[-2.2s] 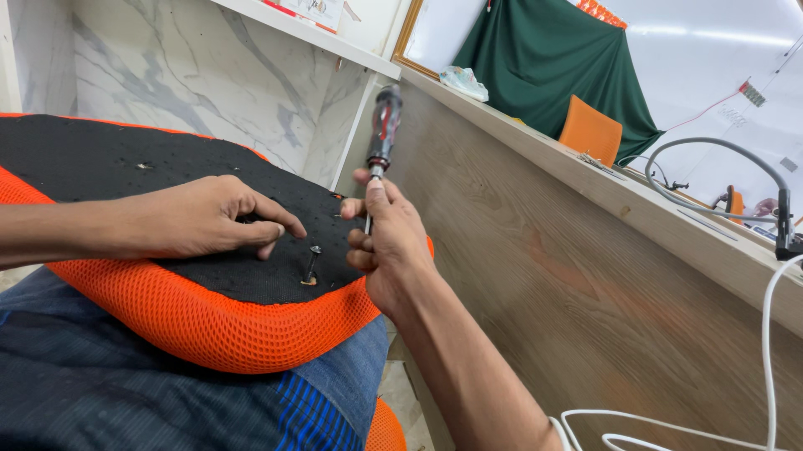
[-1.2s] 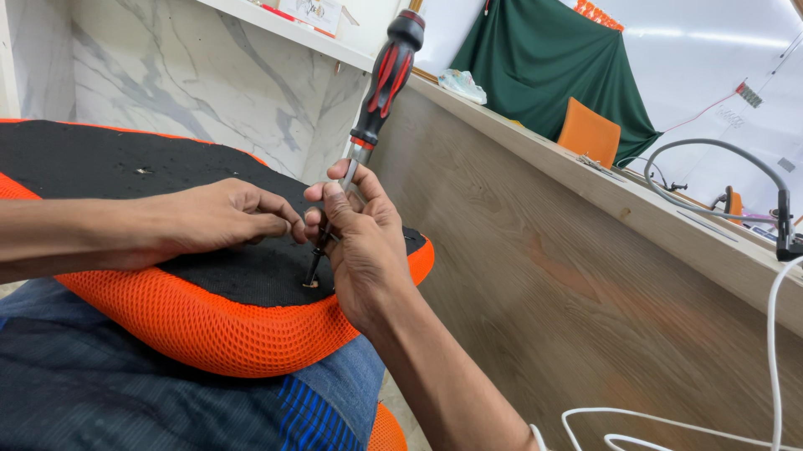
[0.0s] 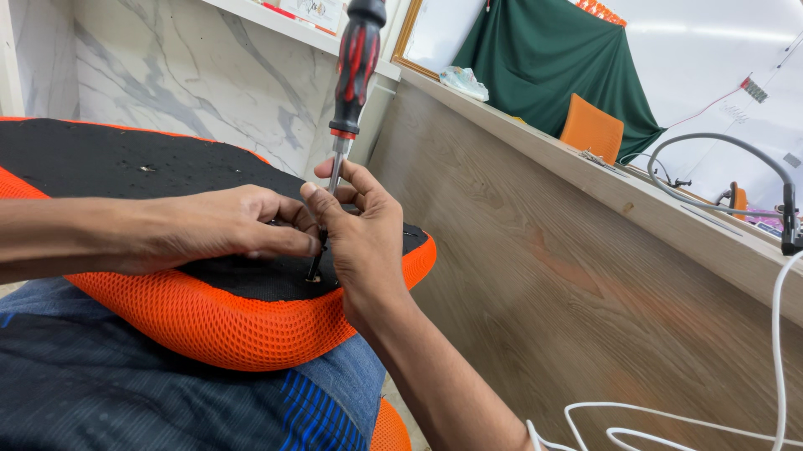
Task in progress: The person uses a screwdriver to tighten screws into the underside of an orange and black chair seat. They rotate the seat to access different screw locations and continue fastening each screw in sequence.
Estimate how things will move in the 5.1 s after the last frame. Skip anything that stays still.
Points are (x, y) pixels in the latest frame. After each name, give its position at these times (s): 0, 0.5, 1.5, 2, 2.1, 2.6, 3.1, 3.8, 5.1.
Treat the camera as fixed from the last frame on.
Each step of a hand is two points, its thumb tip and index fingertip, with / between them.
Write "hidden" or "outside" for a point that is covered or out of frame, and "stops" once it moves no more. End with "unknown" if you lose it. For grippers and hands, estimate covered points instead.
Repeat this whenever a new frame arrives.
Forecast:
red and black screwdriver: (345, 125) (354, 131) (334, 126) (351, 132) (361, 136) (362, 142) (352, 136) (352, 139) (356, 142)
left hand: (318, 245)/(305, 256) (334, 243)/(336, 254) (335, 246)/(338, 260) (337, 237)/(337, 250) (327, 247)/(333, 244) (333, 247)/(332, 257) (330, 249)/(332, 259) (331, 257)/(336, 262) (333, 260)/(347, 258)
right hand: (307, 191)/(314, 175) (328, 171)/(321, 176) (326, 182)/(312, 173) (330, 184)/(312, 177) (330, 187)/(323, 183) (332, 189)/(327, 191) (330, 187)/(313, 189) stops

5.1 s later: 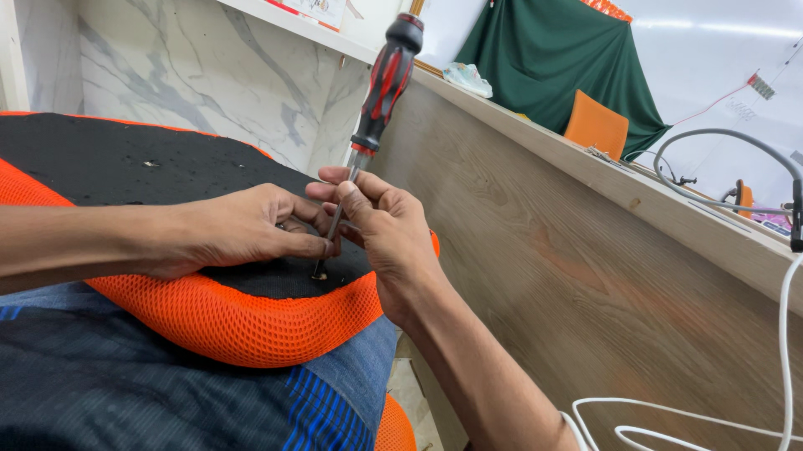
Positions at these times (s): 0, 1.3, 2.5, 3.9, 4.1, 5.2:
left hand: (343, 255)/(356, 254) (339, 250)/(341, 259) (341, 254)/(340, 257) (335, 254)/(334, 258) (333, 250)/(336, 258) (329, 254)/(327, 261)
right hand: (341, 182)/(322, 179) (344, 184)/(322, 183) (336, 185)/(322, 192) (335, 187)/(337, 197) (348, 183)/(328, 187) (333, 194)/(336, 207)

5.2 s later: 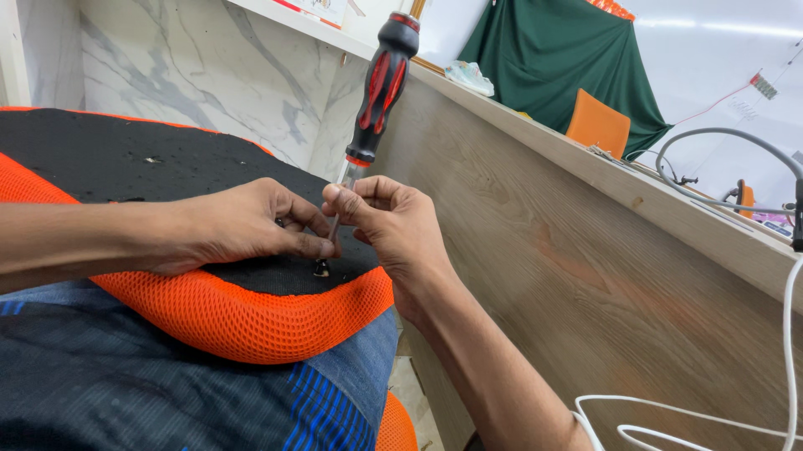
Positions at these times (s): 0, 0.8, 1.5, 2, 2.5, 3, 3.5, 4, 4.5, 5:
left hand: (330, 251)/(328, 258) (327, 255)/(329, 258) (335, 248)/(333, 257) (330, 256)/(331, 252) (330, 256)/(331, 253) (328, 257)/(335, 259) (328, 267)/(315, 266) (323, 260)/(329, 263) (327, 260)/(321, 266) (324, 265)/(311, 266)
right hand: (334, 191)/(337, 204) (336, 189)/(318, 192) (337, 192)/(323, 195) (341, 187)/(332, 194) (338, 193)/(332, 198) (343, 190)/(331, 192) (331, 204)/(333, 212) (335, 197)/(321, 199) (334, 198)/(323, 196) (335, 198)/(331, 202)

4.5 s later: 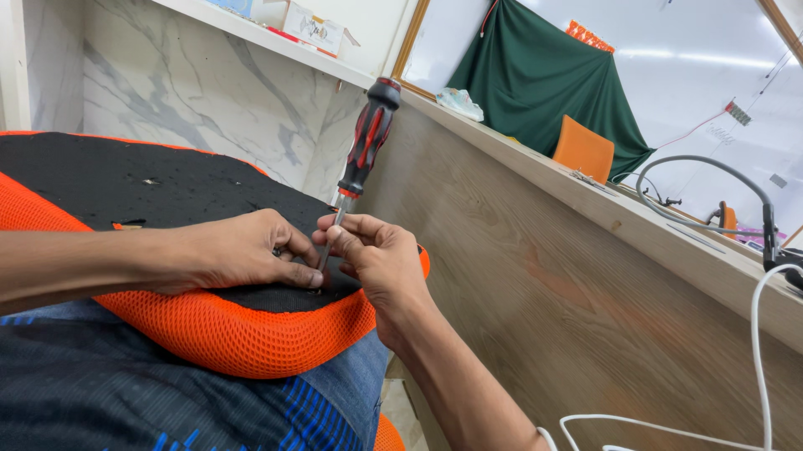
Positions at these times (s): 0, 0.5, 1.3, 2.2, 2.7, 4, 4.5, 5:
red and black screwdriver: (354, 180) (352, 179) (338, 177) (351, 175) (329, 148) (336, 251) (350, 247) (235, 226)
orange and black chair seat: (176, 246) (174, 245) (174, 248) (176, 248) (176, 245) (193, 227) (197, 225) (205, 225)
black screw: (315, 289) (314, 292) (314, 293) (314, 296) (400, 273) stops
left hand: (322, 285)/(316, 291) (319, 291)/(306, 291) (324, 288)/(321, 291) (320, 288)/(324, 289) (312, 252)/(317, 258) unknown
right hand: (329, 226)/(319, 224) (330, 226)/(326, 229) (350, 185)/(321, 188) (337, 175)/(329, 198) (325, 157)/(306, 180) (334, 263)/(345, 259) (348, 256)/(360, 249) (241, 237)/(253, 224)

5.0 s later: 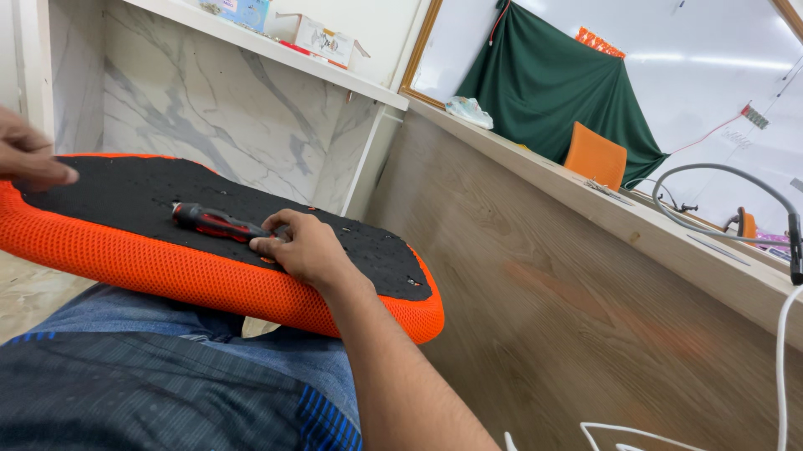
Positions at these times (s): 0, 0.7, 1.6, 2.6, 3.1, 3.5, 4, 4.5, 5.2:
red and black screwdriver: (248, 234) (259, 239) (270, 237) (246, 225) (246, 225) (251, 227) (250, 228) (234, 222) (307, 196)
black screw: hidden (260, 196) (287, 235) (262, 248) (255, 251) (257, 253) stops
right hand: (254, 245)/(265, 233) (275, 238)/(270, 226) (287, 220)/(281, 220) (256, 243)/(261, 237) (244, 242)/(257, 243) (245, 242)/(264, 247) (245, 247)/(264, 250) (259, 239)/(283, 246) (312, 219)/(308, 226)

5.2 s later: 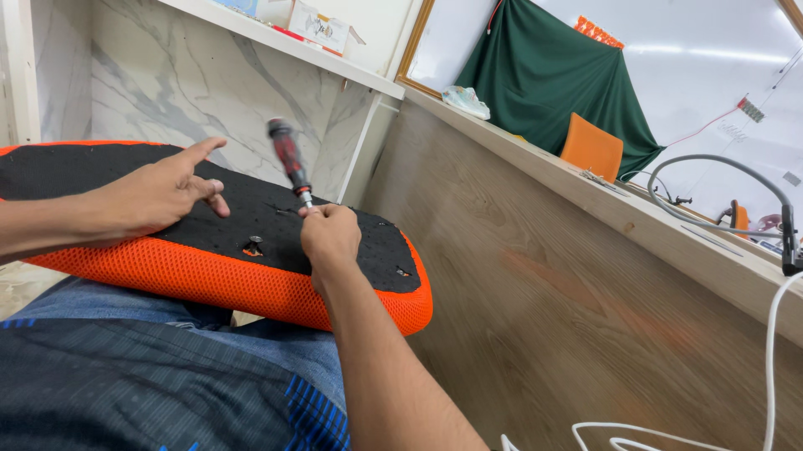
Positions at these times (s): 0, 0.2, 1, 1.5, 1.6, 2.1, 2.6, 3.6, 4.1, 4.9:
red and black screwdriver: (301, 187) (324, 177) (307, 151) (301, 148) (297, 147) (290, 145) (268, 140) (271, 142) (283, 147) (271, 144)
left hand: (223, 182)/(230, 148) (224, 180)/(229, 195) (241, 188)/(251, 206) (248, 197)/(253, 216) (252, 198)/(254, 219) (268, 234)/(260, 242) (269, 232)/(270, 235) stops
right hand: (306, 210)/(302, 218) (303, 188)/(300, 196) (283, 179)/(278, 178) (279, 177)/(274, 174) (277, 178)/(272, 176) (263, 181)/(269, 179) (260, 181)/(260, 182) (260, 187)/(252, 185) (263, 187)/(262, 179) (262, 184)/(258, 182)

